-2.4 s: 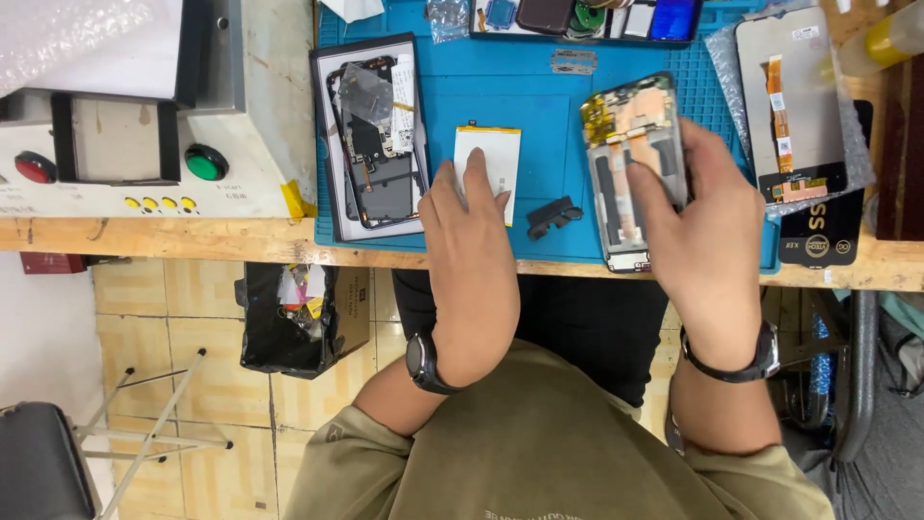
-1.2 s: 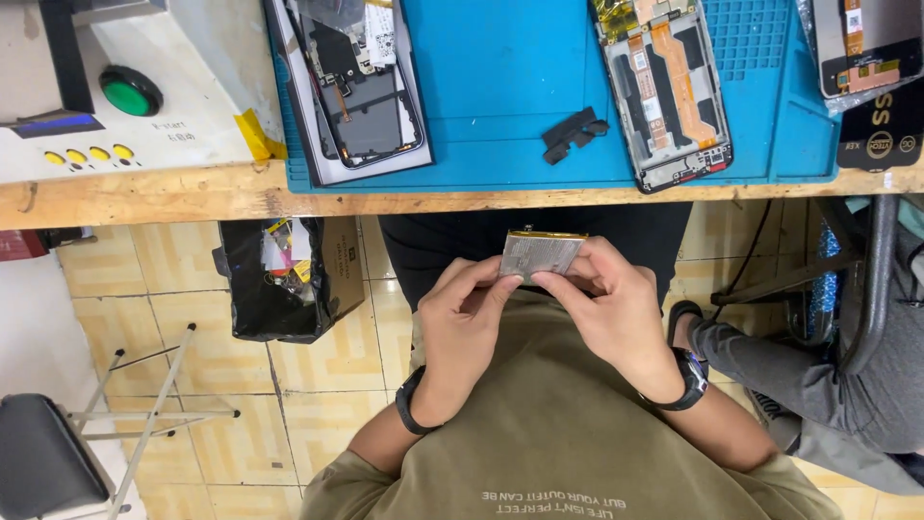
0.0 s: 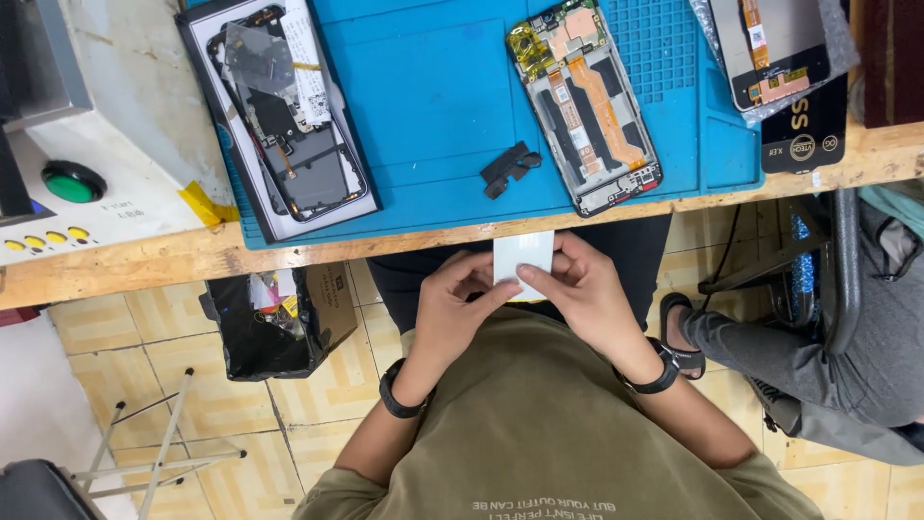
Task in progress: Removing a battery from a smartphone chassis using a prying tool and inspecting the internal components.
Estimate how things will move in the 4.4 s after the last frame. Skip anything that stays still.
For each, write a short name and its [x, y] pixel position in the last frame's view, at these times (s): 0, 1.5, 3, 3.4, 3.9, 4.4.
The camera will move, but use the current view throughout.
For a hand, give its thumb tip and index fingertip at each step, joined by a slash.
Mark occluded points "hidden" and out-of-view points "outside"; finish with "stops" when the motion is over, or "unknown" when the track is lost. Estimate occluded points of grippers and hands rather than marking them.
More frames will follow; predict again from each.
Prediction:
white phone battery with yellow edges: [523, 264] [542, 266] [537, 263] [532, 268] [521, 267] [529, 276]
left hand: [521, 286]/[505, 261] [541, 236]/[513, 209] [535, 261]/[518, 217] [523, 249]/[508, 238] [532, 281]/[523, 250] [527, 283]/[518, 240]
right hand: [520, 271]/[518, 255] [553, 252]/[546, 249] [537, 252]/[531, 226] [538, 269]/[524, 244] [537, 266]/[533, 251] [540, 276]/[524, 246]

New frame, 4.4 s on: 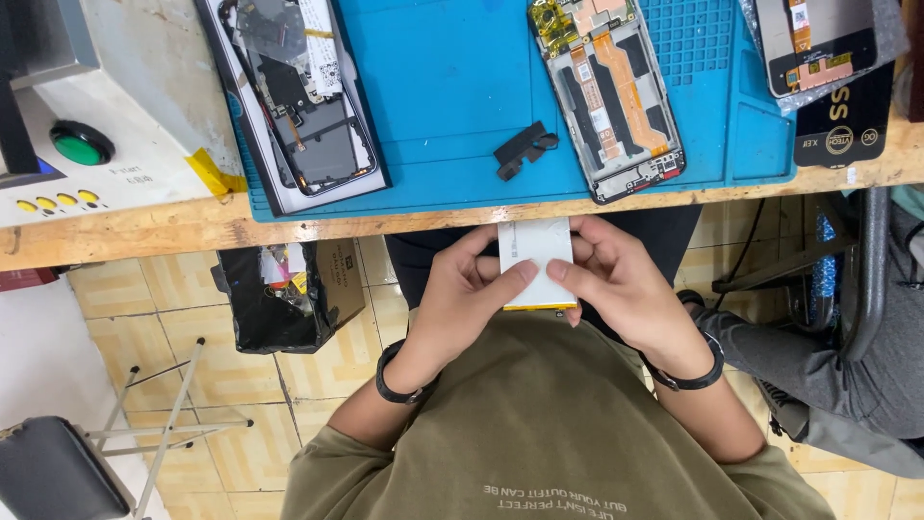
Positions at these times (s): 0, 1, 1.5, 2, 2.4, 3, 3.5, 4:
white phone battery with yellow edges: [537, 263] [553, 267] [540, 295] [540, 332] [464, 244] [420, 65] stops
opened smartphone chassis with cracked screen: [606, 91] [606, 91] [606, 91] [606, 91] [606, 91] [630, 73] [574, 135] [623, 135]
left hand: [535, 270]/[528, 225] [533, 267]/[543, 247] [528, 308]/[523, 303] [535, 332]/[531, 321] [458, 215]/[401, 157] outside [565, 199]/[543, 117] [546, 178]/[521, 99]
right hand: [548, 264]/[534, 231] [560, 273]/[553, 251] [555, 312]/[542, 305] [547, 335]/[541, 322] [615, 270]/[631, 180] [601, 138]/[673, 51] [551, 212]/[613, 174] [640, 170]/[587, 121]

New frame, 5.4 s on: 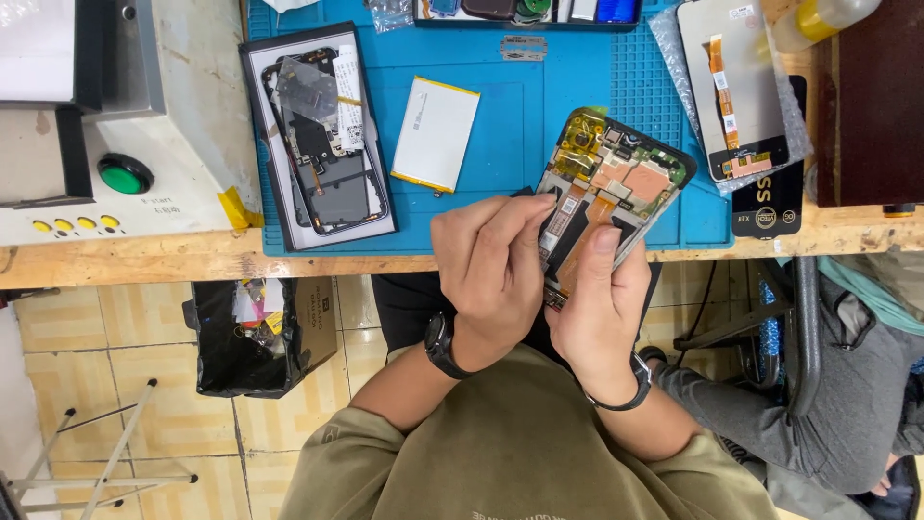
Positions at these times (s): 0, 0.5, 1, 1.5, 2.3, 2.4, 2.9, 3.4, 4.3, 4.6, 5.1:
opened smartphone chassis with cracked screen: [606, 209] [608, 202] [614, 198] [615, 198] [673, 169] [664, 176] [645, 176] [619, 171] [647, 154] [648, 164] [649, 162]
left hand: [542, 203]/[545, 198] [551, 202]/[559, 196] [562, 214]/[576, 208] [576, 228]/[580, 223] [610, 280]/[559, 229] [601, 241]/[559, 196] [577, 202]/[586, 201] [564, 203]/[567, 210] [573, 213]/[529, 173] [570, 206]/[563, 179] [565, 199]/[557, 168]
right hand: [608, 220]/[579, 209] [625, 207]/[587, 195] [633, 195]/[597, 185] [632, 193]/[599, 197] [697, 194]/[645, 145] [692, 208]/[644, 151] [626, 193]/[623, 150] [605, 192]/[609, 156] [651, 176]/[643, 130] [639, 190]/[638, 135] [645, 189]/[663, 130]

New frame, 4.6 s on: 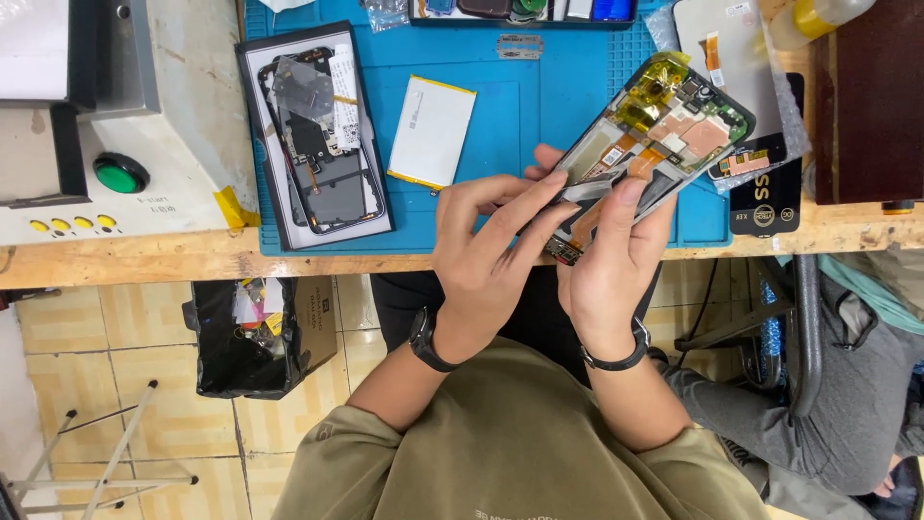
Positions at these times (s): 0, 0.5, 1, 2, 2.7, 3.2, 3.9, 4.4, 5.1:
opened smartphone chassis with cracked screen: [640, 162] [641, 160] [660, 166] [658, 189] [646, 196] [654, 182] [661, 177] [654, 176] [635, 155]
left hand: [563, 205]/[555, 178] [558, 198]/[549, 167] [546, 205]/[555, 198] [555, 241]/[564, 231] [543, 241]/[547, 235] [554, 235]/[516, 212] [553, 210]/[555, 200] [551, 206]/[553, 199] [560, 228]/[567, 221]
right hand: [631, 189]/[630, 134] [638, 187]/[656, 129] [651, 198]/[670, 145] [647, 217]/[680, 171] [627, 215]/[670, 180] [652, 213]/[688, 166] [644, 207]/[687, 161] [636, 205]/[671, 159] [623, 184]/[643, 131]

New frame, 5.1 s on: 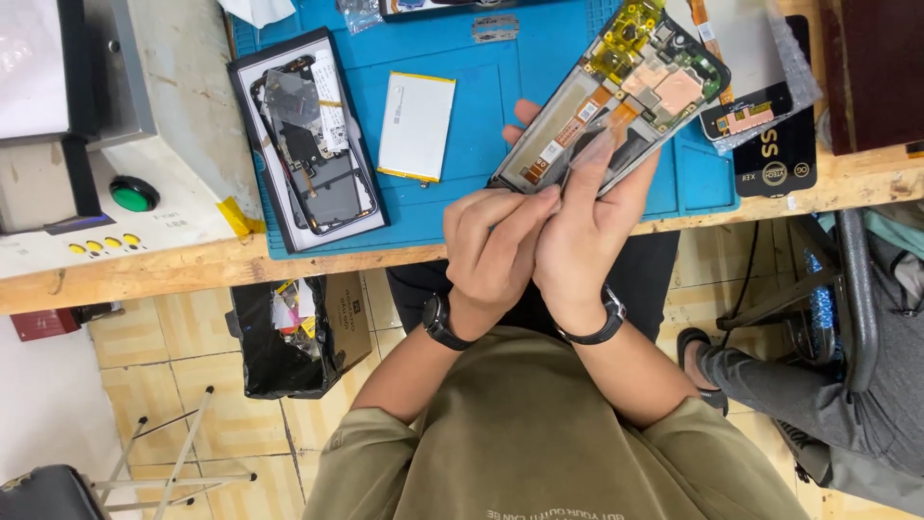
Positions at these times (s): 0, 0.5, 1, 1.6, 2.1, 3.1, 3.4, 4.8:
opened smartphone chassis with cracked screen: [612, 116] [583, 118] [555, 177] [557, 187] [555, 192] [549, 202] [548, 205] [585, 167]
left hand: [545, 201]/[549, 193] [560, 214]/[564, 201] [523, 153]/[510, 136] [507, 154]/[536, 139] [511, 149]/[534, 144] [525, 173]/[514, 161] [528, 183]/[530, 142] [530, 243]/[531, 239]
right hand: [599, 147]/[620, 89] [572, 141]/[591, 92] [571, 186]/[560, 155] [575, 200]/[571, 161] [574, 203]/[571, 163] [572, 209]/[562, 178] [572, 210]/[561, 171] [603, 165]/[607, 123]

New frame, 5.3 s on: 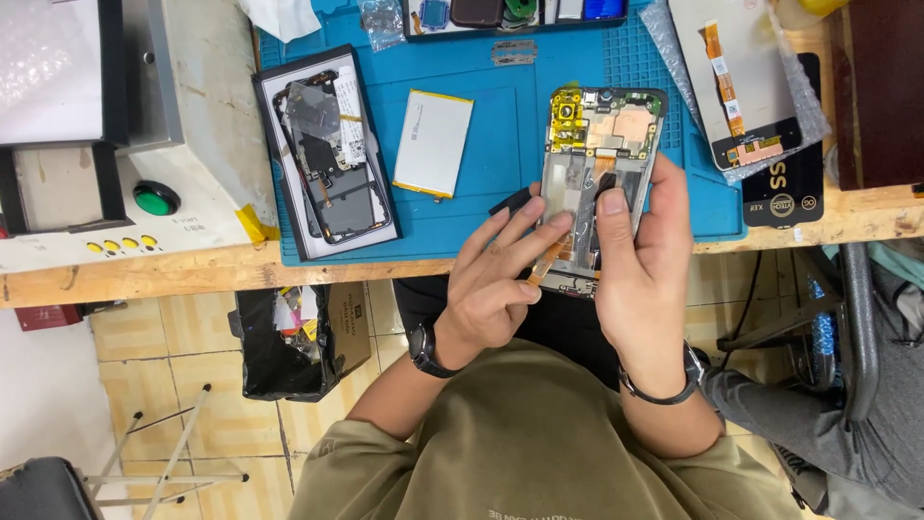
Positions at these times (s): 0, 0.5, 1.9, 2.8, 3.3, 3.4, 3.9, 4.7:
opened smartphone chassis with cracked screen: [599, 192] [655, 159] [523, 190] stops
double-edge razor blade: [513, 52] [513, 52] [513, 52] [513, 52] [513, 52] [513, 52] [507, 52] [535, 92]
left hand: [528, 288]/[539, 289] [531, 324]/[518, 282] outside [501, 240]/[491, 191] [483, 111]/[476, 81] [484, 118]/[470, 90] [487, 280]/[485, 266] [454, 256]/[448, 223]
right hand: [613, 192]/[616, 150] [691, 142]/[659, 101] [516, 236]/[488, 151] [555, 42]/outside unknown

